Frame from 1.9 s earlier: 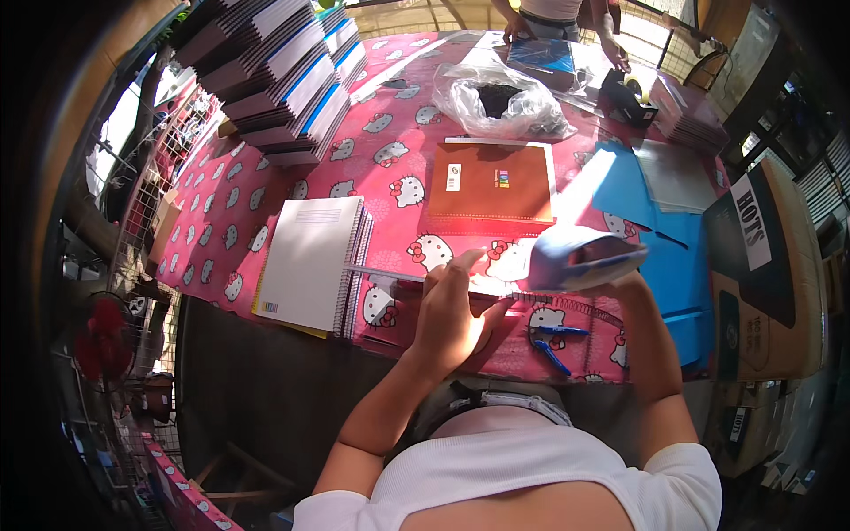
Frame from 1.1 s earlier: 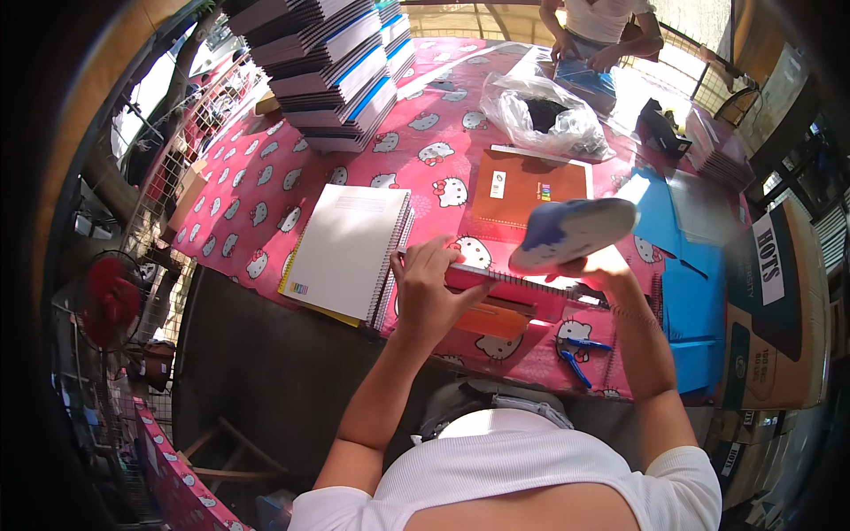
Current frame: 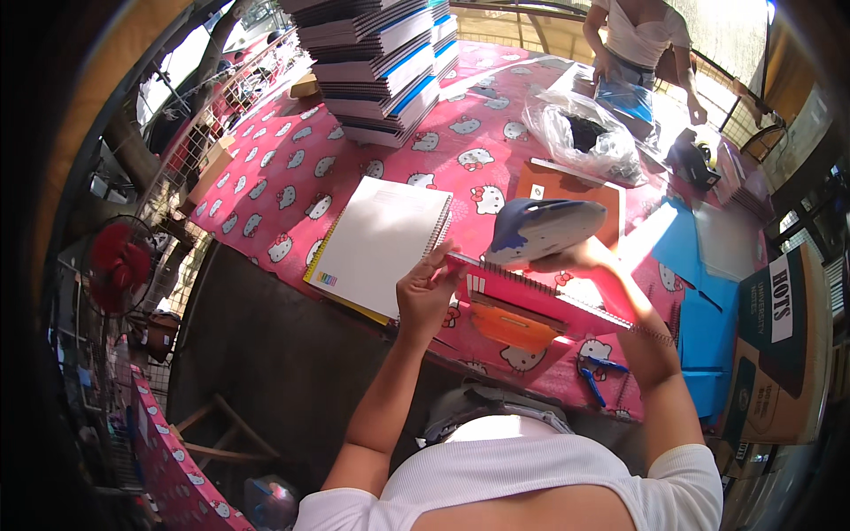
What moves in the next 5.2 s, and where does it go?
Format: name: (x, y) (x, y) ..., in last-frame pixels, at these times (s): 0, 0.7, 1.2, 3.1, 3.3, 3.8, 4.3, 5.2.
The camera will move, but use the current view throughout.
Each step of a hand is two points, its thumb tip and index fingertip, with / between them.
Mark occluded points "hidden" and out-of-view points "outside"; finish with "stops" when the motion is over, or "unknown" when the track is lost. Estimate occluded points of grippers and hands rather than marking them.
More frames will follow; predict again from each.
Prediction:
pink spiral notebook: (529, 297) (543, 300) (622, 288) (378, 237) (383, 242) stops
blue and white slipper: (545, 230) (580, 269) stops
blue-handled pliers: (594, 373) (593, 365) (599, 331) (578, 376) stops
orange wooden notebook stand: (513, 325) (513, 325) (513, 325) (513, 325) (513, 325) (513, 325) (544, 308) (544, 308)
black spiral coil: (564, 297) (549, 283) (618, 268) (422, 263) stops
left hand: (469, 265)/(459, 235) (466, 253)/(465, 240) (578, 281)/(574, 276) (296, 262)/(311, 262) (289, 269)/(296, 263) (538, 313)/(538, 273) (529, 311)/(550, 294) (525, 309)/(548, 296)
right hand: (540, 262)/(526, 230) (593, 354)/(610, 330) (591, 348)/(621, 317) (439, 192)/(445, 192) (444, 203)/(453, 191) (521, 225)/(516, 218) (533, 224)/(526, 216) (535, 220)/(528, 213)

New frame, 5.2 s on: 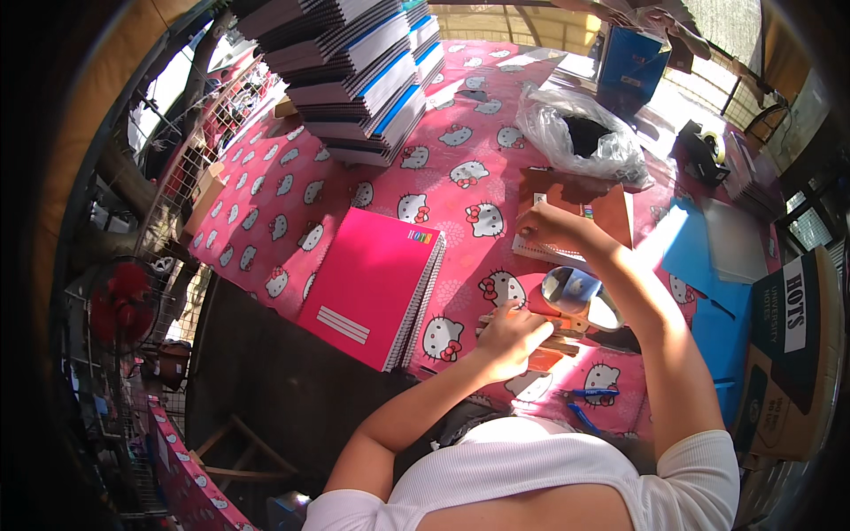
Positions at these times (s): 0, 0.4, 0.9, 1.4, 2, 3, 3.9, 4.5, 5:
brown notebook: (578, 216) (576, 215) (577, 193) (581, 306) (544, 331) (553, 338) (532, 353) (533, 340) (549, 349)
blue and white slipper: (580, 295) (580, 295) (580, 295) (580, 295) (580, 295) (580, 295) (583, 298) (602, 313) (615, 282)
orange wooden notebook stand: (542, 340) (538, 339) (519, 346) stops
black spiral coil: hidden hidden hidden hidden hidden (662, 362) (642, 391) (630, 359) (621, 349)
left hand: (523, 342)/(546, 328) (526, 345)/(550, 324) (541, 270)/(508, 214) (490, 284)/(479, 266) (490, 330)/(463, 294) (594, 348)/(605, 338) (576, 373)/(586, 352) (575, 353)/(571, 345) (554, 346)/(548, 320)
right hand: (528, 241)/(520, 233) (528, 239)/(525, 235) (556, 197)/(545, 172) (615, 329)/(621, 316) (577, 352)/(601, 322) (629, 356)/(632, 342) (620, 324)/(626, 309) (636, 328)/(640, 310) (630, 324)/(625, 290)

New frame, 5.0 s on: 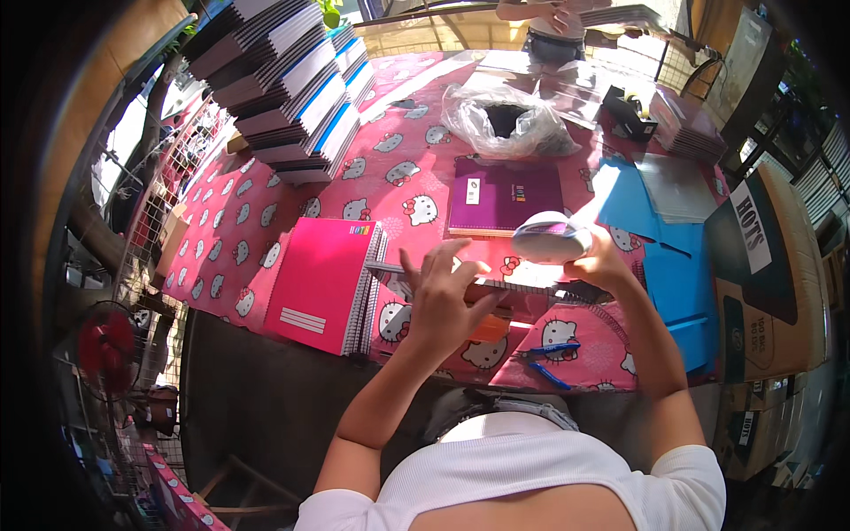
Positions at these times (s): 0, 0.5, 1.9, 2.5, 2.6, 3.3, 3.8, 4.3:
brown notebook: (471, 288) (466, 288) (493, 282) (492, 286) (489, 284) (482, 283) (467, 293) (467, 293)
blue and white slipper: (551, 239) (533, 240) hidden hidden hidden hidden hidden hidden
black spiral coil: (564, 295) (549, 287) (481, 260) (508, 265) (513, 266) (552, 275) (483, 283) (484, 282)
left hand: (492, 299)/(480, 274) (461, 286)/(438, 268) (433, 268)/(425, 257) (435, 281)/(429, 270) (435, 281)/(428, 273) (433, 269)/(400, 236) (443, 281)/(434, 265) (444, 285)/(434, 271)
right hand: (567, 269)/(555, 238) (525, 269)/(509, 234) (637, 224)/(660, 194) (419, 286)/(470, 193) (422, 319)/(462, 233) (439, 273)/(462, 214) (475, 292)/(475, 263) (463, 311)/(485, 290)

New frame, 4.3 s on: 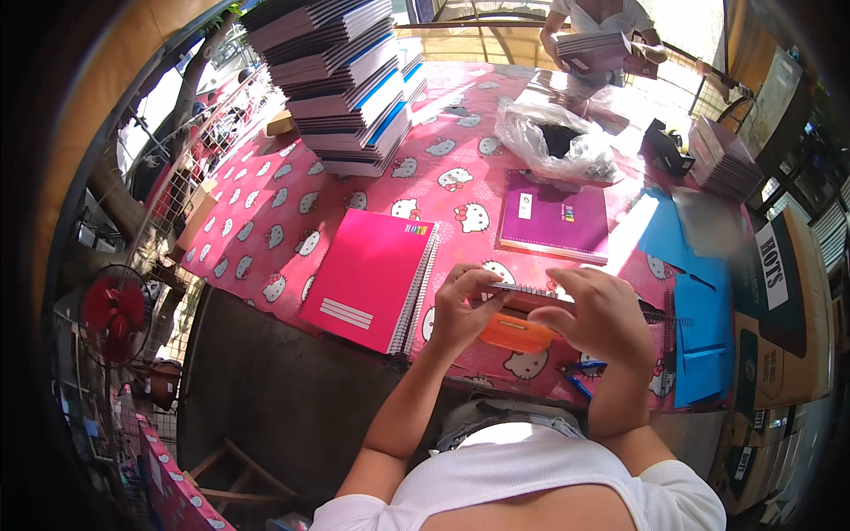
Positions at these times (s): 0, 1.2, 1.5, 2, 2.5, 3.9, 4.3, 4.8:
brown notebook: (531, 303) (531, 306) (541, 309) (553, 303) (626, 293) (385, 278) (362, 280) (379, 266)
blue-handled pliers: (578, 374) (578, 374) (578, 374) (578, 374) (589, 336) (583, 379) stops
black spiral coil: (551, 293) hidden hidden (557, 290) (612, 274) (426, 287) (417, 304) (416, 282)
left hand: (506, 293)/(499, 277) (475, 286)/(475, 267) (473, 288)/(474, 268) (483, 272)/(479, 251) (555, 290)/(560, 283) (389, 240)/(376, 211) (282, 322)/(300, 311) (309, 236)/(305, 229)
right hand: (530, 319)/(550, 301) (485, 314)/(507, 293) (480, 306)/(492, 286) (582, 391)/(600, 365) (580, 353)/(606, 316) (479, 220)/(479, 211) (426, 200)/(426, 216) (512, 248)/(502, 237)

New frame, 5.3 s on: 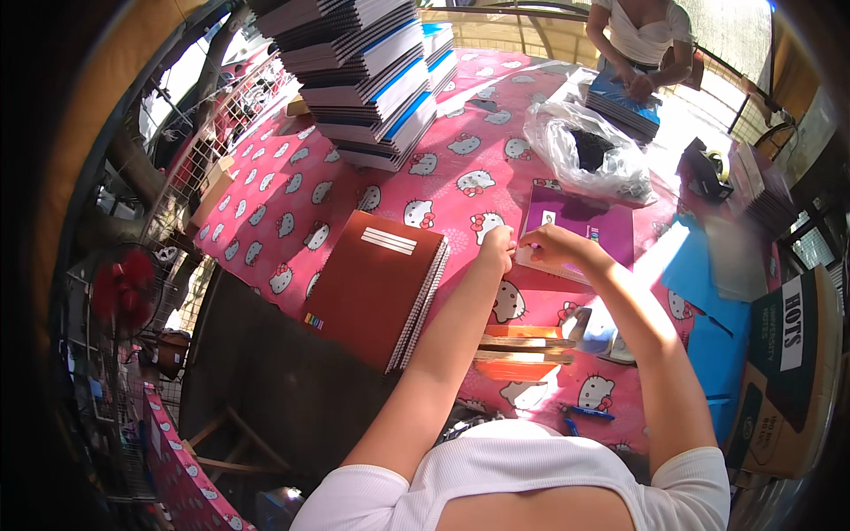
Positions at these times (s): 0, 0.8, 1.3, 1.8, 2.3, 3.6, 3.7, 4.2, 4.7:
yellow-orange notebook: hidden hidden hidden (582, 266) (583, 254) (489, 227) (504, 251) (556, 319) (528, 334)
left hand: (510, 228)/(512, 232) (513, 229)/(514, 235) (516, 228)/(520, 232) (529, 225)/(537, 225) (530, 223)/(539, 227) (365, 271)/(376, 249) (379, 283)/(393, 262) (482, 316)/(464, 287) (477, 335)/(453, 316)
right hand: (533, 257)/(521, 247) (535, 263)/(521, 252) (533, 255)/(528, 241) (550, 247)/(547, 227) (555, 241)/(541, 233) (561, 283)/(594, 229) (571, 289)/(609, 240) (602, 331)/(609, 322) (579, 362)/(584, 339)

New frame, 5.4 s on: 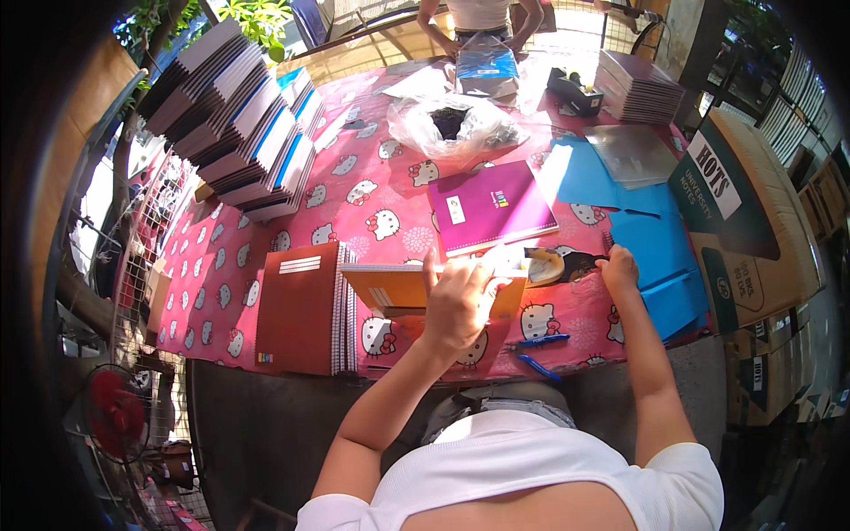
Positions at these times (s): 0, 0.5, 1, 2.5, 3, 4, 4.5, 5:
yellow-orange notebook: (425, 288) (419, 293) (417, 297) (425, 295) (447, 297) (445, 298) (436, 295) (450, 285)
blue and white slipper: (525, 265) (525, 265) (525, 265) (568, 246) (495, 251) (442, 231) (490, 245) hidden
black spiral coil: (610, 259) (562, 276) (561, 287) (549, 287) (520, 281) (453, 284) (428, 279) (445, 259)
left hand: (499, 287)/(493, 261) (500, 291)/(494, 283) (494, 298)/(492, 278) (479, 300)/(466, 280) (440, 298)/(419, 278) (387, 296)/(358, 275) (357, 294)/(347, 278) (374, 269)/(366, 260)
right hand: (603, 259)/(611, 255) (540, 291)/(537, 271) (530, 285)/(527, 273) (551, 266)/(533, 234) (515, 270)/(498, 241) (440, 265)/(418, 241) (501, 261)/(497, 237) (536, 365)/(541, 335)

